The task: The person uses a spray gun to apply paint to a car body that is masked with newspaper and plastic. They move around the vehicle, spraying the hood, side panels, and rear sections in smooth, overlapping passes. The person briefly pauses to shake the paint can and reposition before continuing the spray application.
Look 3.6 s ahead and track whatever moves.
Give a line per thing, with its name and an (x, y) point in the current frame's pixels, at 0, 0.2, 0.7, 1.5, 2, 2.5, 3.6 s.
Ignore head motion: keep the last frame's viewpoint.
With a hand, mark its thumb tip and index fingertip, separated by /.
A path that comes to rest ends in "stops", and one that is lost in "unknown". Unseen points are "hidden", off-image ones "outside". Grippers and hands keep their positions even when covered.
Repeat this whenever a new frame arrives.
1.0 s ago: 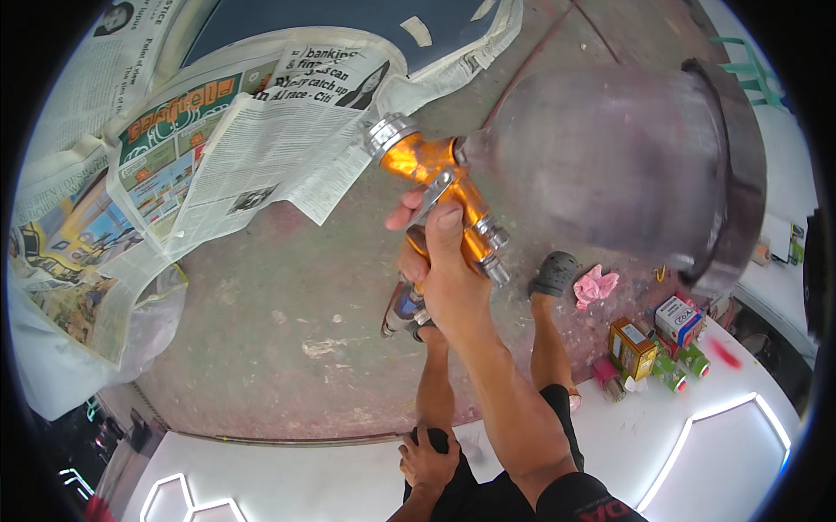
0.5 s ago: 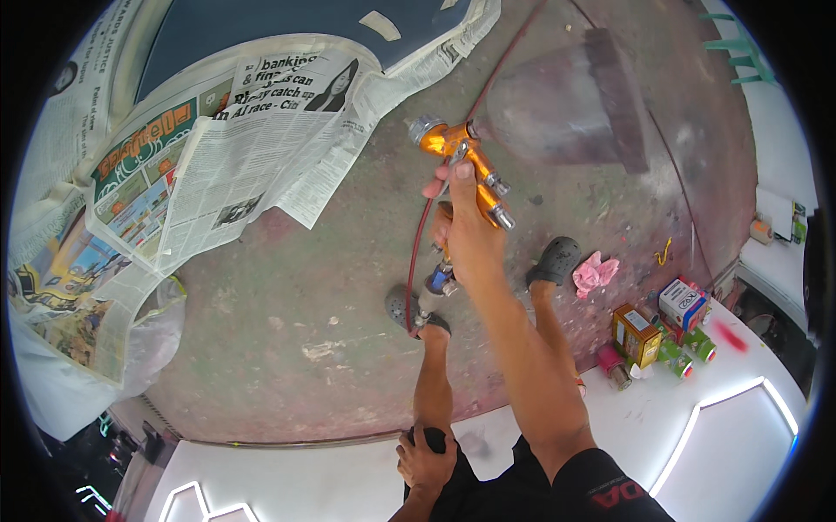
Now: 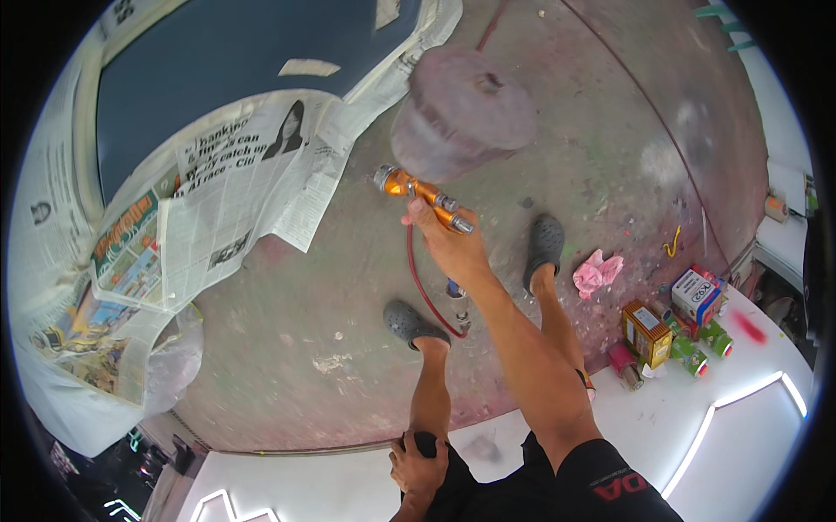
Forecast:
orange spray gun with paint cup: (421, 189) (456, 142) (480, 108) (475, 99) (499, 66) (429, 154) outside
left hand: (442, 443)/(409, 430) (451, 440)/(416, 427) (465, 435)/(428, 424) (463, 433)/(428, 424) (459, 431)/(424, 422) (459, 429)/(425, 422) (508, 406)/(468, 406)
right hand: (414, 192)/(409, 202) (447, 149)/(439, 160) (470, 116)/(460, 129) (462, 123)/(455, 138) (488, 82)/(477, 99) (440, 166)/(439, 196) outside

